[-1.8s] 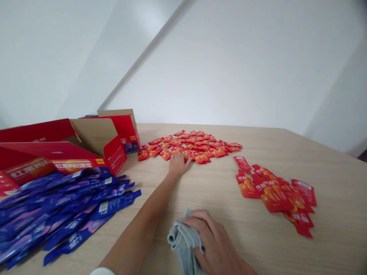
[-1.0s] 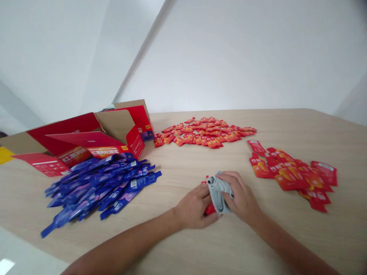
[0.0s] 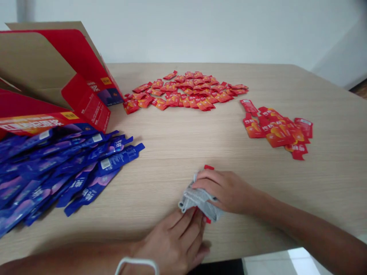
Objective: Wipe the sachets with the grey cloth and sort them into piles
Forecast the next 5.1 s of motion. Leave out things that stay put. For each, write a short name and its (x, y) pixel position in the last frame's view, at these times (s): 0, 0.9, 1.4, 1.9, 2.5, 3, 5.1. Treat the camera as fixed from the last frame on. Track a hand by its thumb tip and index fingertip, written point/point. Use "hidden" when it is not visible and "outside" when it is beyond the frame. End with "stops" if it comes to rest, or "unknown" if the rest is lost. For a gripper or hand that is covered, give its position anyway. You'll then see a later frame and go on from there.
grey cloth: (199, 200) (211, 162) (208, 163) (203, 174) (200, 180) (192, 216) (272, 153)
left hand: (209, 249)/(208, 223) (209, 267)/(203, 223) (209, 266)/(203, 222) (206, 266)/(203, 223) (208, 269)/(203, 224) (208, 264)/(200, 229) unknown
right hand: (206, 193)/(194, 186) (213, 162)/(205, 153) (211, 165)/(202, 158) (205, 173)/(198, 165) (203, 179)/(196, 171) (200, 202)/(189, 199) (265, 155)/(283, 126)

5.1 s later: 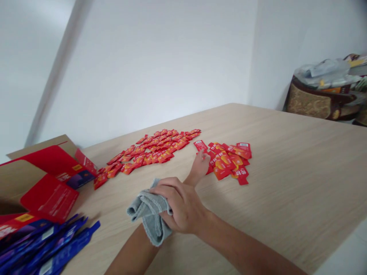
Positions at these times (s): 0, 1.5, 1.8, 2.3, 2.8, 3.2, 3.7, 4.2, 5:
grey cloth: (150, 213) (154, 226) (155, 222) (170, 197) (169, 199) (165, 209) outside outside (162, 219)
red and orange sachet: hidden (126, 167) (122, 171) (125, 255) outside (132, 272) (140, 274) (141, 272) (144, 266)
right hand: (157, 213)/(149, 190) (159, 220)/(149, 205) (159, 216)/(151, 203) (171, 193)/(168, 181) (169, 195)/(168, 185) (164, 206)/(162, 196) (147, 273)/(138, 268) (150, 266)/(141, 259) (164, 221)/(157, 213)

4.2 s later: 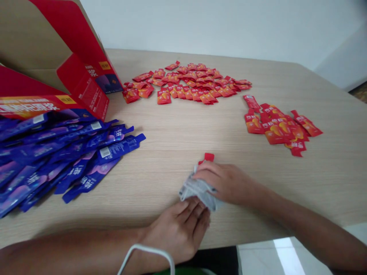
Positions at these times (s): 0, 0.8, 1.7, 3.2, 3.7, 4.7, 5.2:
grey cloth: (198, 190) (211, 152) (200, 177) (340, 159) (266, 148) (230, 159) (241, 140)
red and orange sachet: (205, 182) (207, 180) (206, 181) (263, 113) (263, 112) (281, 113) (281, 113)
red and orange sachet: (164, 97) (164, 97) (164, 97) (164, 97) (164, 97) (164, 96) (190, 153)
left hand: (205, 230)/(210, 215) (212, 231)/(209, 210) (211, 232)/(208, 211) (285, 113)/(272, 109) (273, 110)/(267, 107) (170, 100)/(164, 95) (199, 168)/(186, 154)
right hand: (206, 180)/(197, 173) (213, 154)/(206, 145) (205, 173)/(197, 168) (310, 158)/outside (260, 153)/(281, 123) (234, 156)/(232, 139) (242, 138)/(243, 124)

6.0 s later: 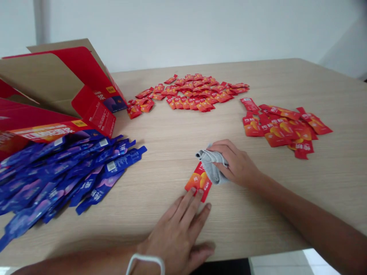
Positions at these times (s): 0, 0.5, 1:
grey cloth: (213, 164) (197, 177) (198, 177)
right hand: (215, 160)/(207, 150) (204, 172)/(194, 168) (203, 172)/(194, 164)

